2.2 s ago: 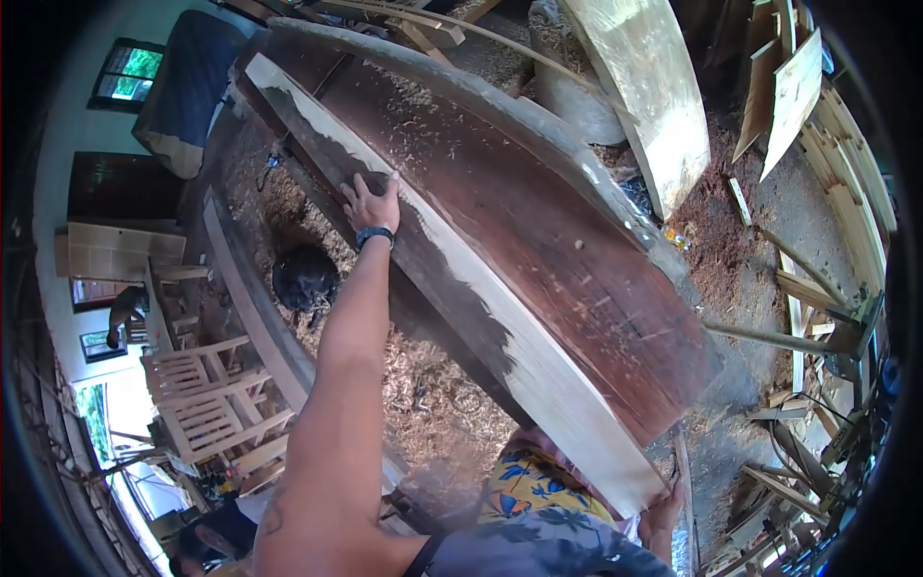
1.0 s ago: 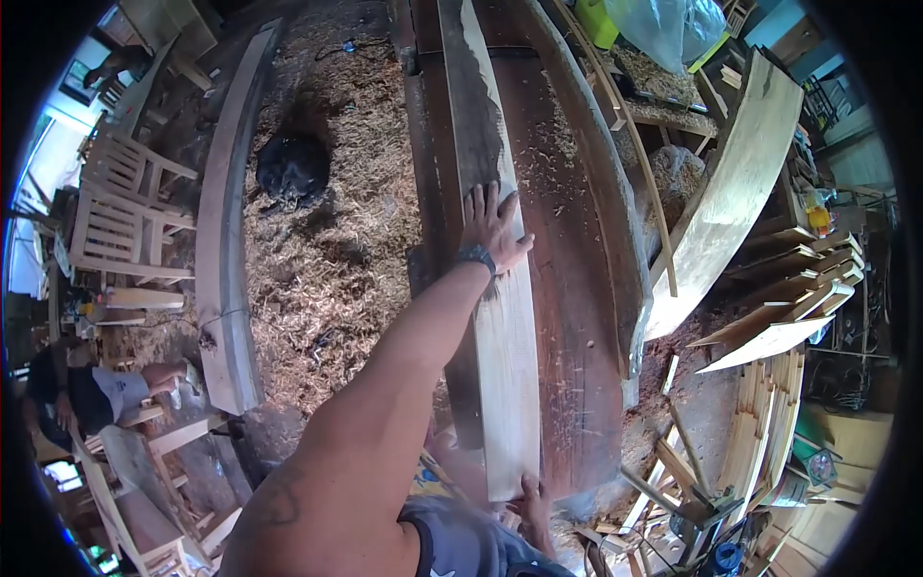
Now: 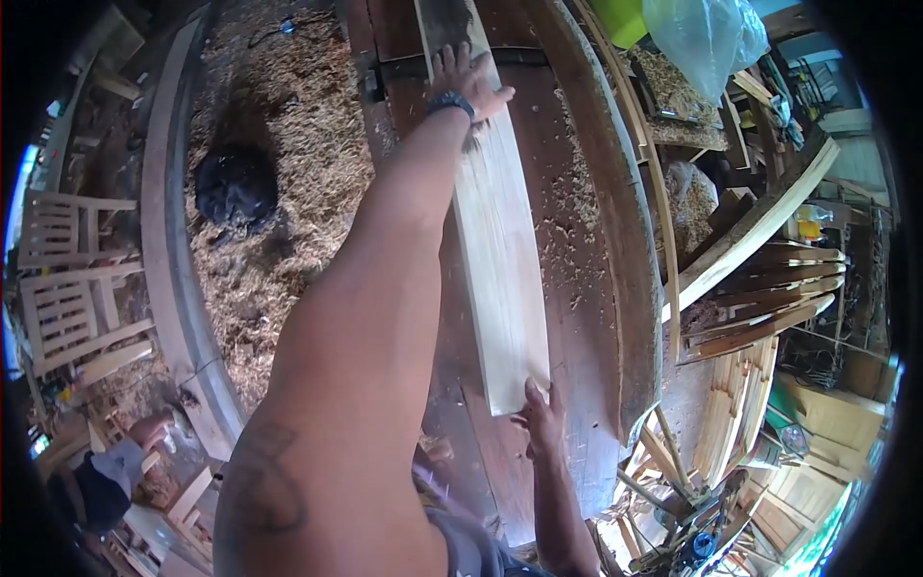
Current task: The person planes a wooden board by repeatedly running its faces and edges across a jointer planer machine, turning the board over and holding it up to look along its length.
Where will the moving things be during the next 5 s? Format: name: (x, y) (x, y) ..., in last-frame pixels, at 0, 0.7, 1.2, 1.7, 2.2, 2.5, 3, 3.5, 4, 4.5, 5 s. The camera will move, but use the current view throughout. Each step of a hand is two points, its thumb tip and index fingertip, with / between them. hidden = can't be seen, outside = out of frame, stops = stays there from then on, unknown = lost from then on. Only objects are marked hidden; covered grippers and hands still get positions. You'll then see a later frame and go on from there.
long pale wooden board with dark patches: (486, 159) (472, 147) (444, 54) (380, 14) (377, 41) (395, 132) (499, 424) (504, 488) (498, 450) (494, 507) (512, 535)
left hand: (508, 89)/(484, 50) (426, 254)/(385, 230) (429, 254)/(383, 229) (419, 255)/(390, 238) (366, 238)/(385, 258) (430, 349)/(413, 354) (462, 510)/(459, 508) (529, 488)/(483, 457) (515, 528)/(506, 516) (521, 567)/(517, 567) (544, 537)/(528, 534)
right hand: (528, 381)/(536, 375) (471, 348)/(514, 311) (443, 178)/(480, 130) (379, 140)/(419, 85) (372, 272)/(420, 212) (420, 363)/(450, 295) (521, 544)/(509, 522) outside/(516, 576) outside outside outside

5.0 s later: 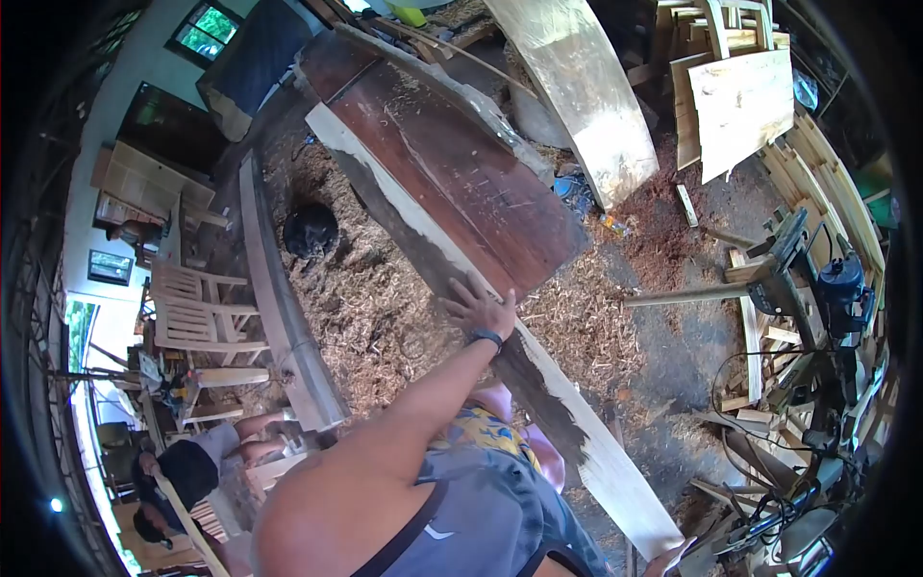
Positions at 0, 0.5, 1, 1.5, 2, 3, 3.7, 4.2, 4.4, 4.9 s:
long pale wooden board with dark patches: (483, 314) (474, 294) (455, 267) (436, 236) (416, 210) (387, 170) (369, 149) (370, 150) (365, 144) (359, 134)
left hand: (509, 291)/(465, 270) (481, 249)/(446, 229) (461, 217)/(428, 197) (437, 187)/(408, 169) (417, 165)/(390, 149) (381, 127)/(363, 118) (364, 105)/(350, 100) (391, 139)/(369, 129) (388, 138)/(367, 128) (377, 125)/(358, 116)
right hand: (696, 537)/(690, 539) (681, 515)/(671, 517) (666, 495)/(650, 494) (643, 473)/(626, 474) (619, 437)/(604, 443) (550, 354)/(538, 360) (485, 286)/(484, 301) (478, 287)/(478, 303) (476, 277)/(474, 299) (452, 250)/(453, 270)

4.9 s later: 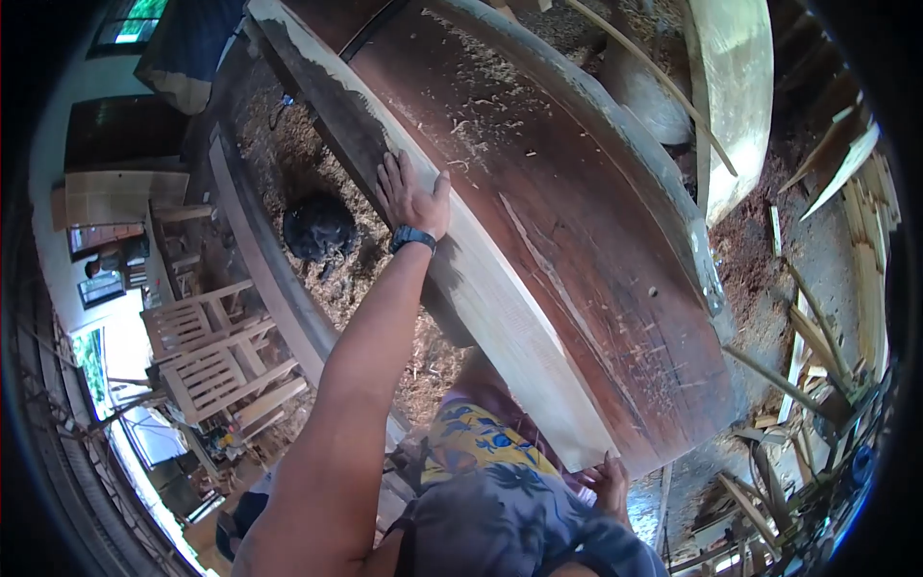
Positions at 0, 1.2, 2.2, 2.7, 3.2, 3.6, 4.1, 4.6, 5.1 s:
long pale wooden board with dark patches: (418, 209) (374, 150) (349, 130) (323, 136) (312, 126) (305, 118) (301, 103) (298, 86) (296, 58)
left hand: (445, 173)/(398, 150) (370, 83)/(336, 74) (355, 90)/(337, 81) (402, 224)/(408, 227) (401, 223)/(409, 225) (402, 224)/(409, 225) stops
right hand: (611, 454)/(599, 453) (479, 356)/(493, 309) (414, 268)/(426, 213) (411, 251)/(420, 198) (382, 211)/(392, 158) (359, 185)/(370, 132) (335, 152)/(347, 101) (316, 123)/(328, 75) (295, 79)/(310, 41)

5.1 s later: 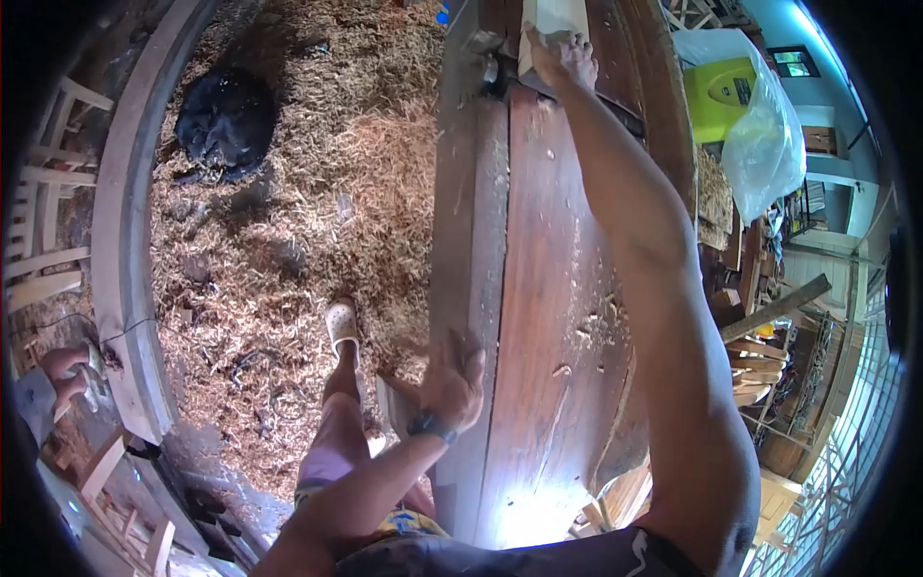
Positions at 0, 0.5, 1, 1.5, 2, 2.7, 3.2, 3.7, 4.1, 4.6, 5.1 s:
long pale wooden board with dark patches: (554, 17) outside outside (513, 370) outside outside outside outside (504, 565) (482, 571) (475, 569)
left hand: (481, 353)/(447, 331) (483, 365)/(445, 333) (336, 260)/(381, 262) (393, 539)/(411, 492) outside outside outside outside (509, 551)/(487, 536) outside outside
right hand: (526, 27)/(574, 29) outside (314, 184)/(387, 118) (412, 543)/(440, 482) outside outside outside outside outside outside outside

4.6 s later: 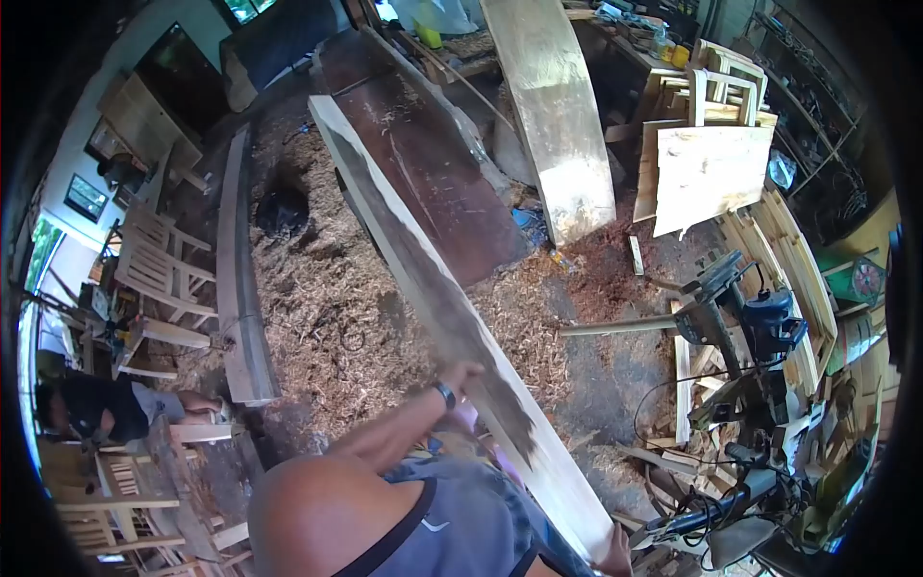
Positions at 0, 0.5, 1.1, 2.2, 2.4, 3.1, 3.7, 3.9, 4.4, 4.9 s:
long pale wooden board with dark patches: (436, 296) (445, 315) (441, 312) (421, 277) (404, 288) (399, 216) (375, 167) (377, 164) (376, 171) (370, 158)
left hand: (479, 365)/(482, 365) (480, 376)/(488, 382) (467, 275)/(439, 252) (435, 225)/(417, 205) unknown
right hand: (582, 557)/(618, 523) (615, 546)/(617, 547) (603, 561)/(590, 559) (587, 533)/(566, 531) (584, 522)/(564, 523) (555, 462)/(535, 468) (510, 367)/(494, 378) (495, 343)/(486, 357) (463, 344)/(465, 362) (452, 309)/(450, 329)

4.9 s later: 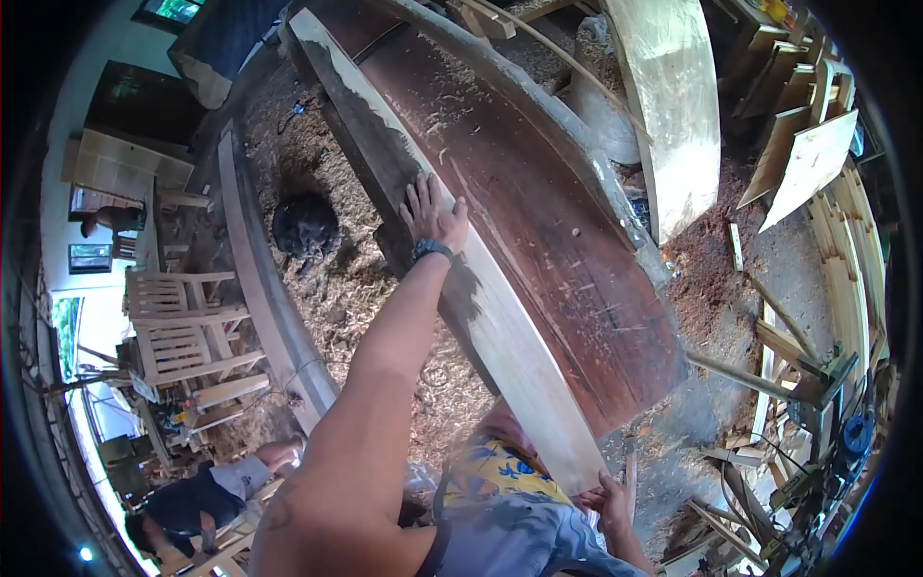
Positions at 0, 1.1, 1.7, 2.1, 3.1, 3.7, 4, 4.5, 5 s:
long pale wooden board with dark patches: (440, 238) (390, 157) (375, 141) (359, 156) (319, 128) (310, 101) (309, 92) (309, 78) (308, 61)
left hand: (459, 199)/(429, 173) (391, 94)/(369, 84) (385, 206)/(373, 205) (394, 224)/(385, 221) (397, 225)/(387, 224) (400, 228)/(390, 228) (399, 228)/(391, 230) (404, 233)/(392, 234) (405, 235)/(392, 235)
right hand: (602, 472)/(595, 482) (533, 324)/(524, 353) (459, 305)/(473, 258) (445, 304)/(457, 258) (396, 200)/(397, 159) (360, 147)/(369, 112) unknown

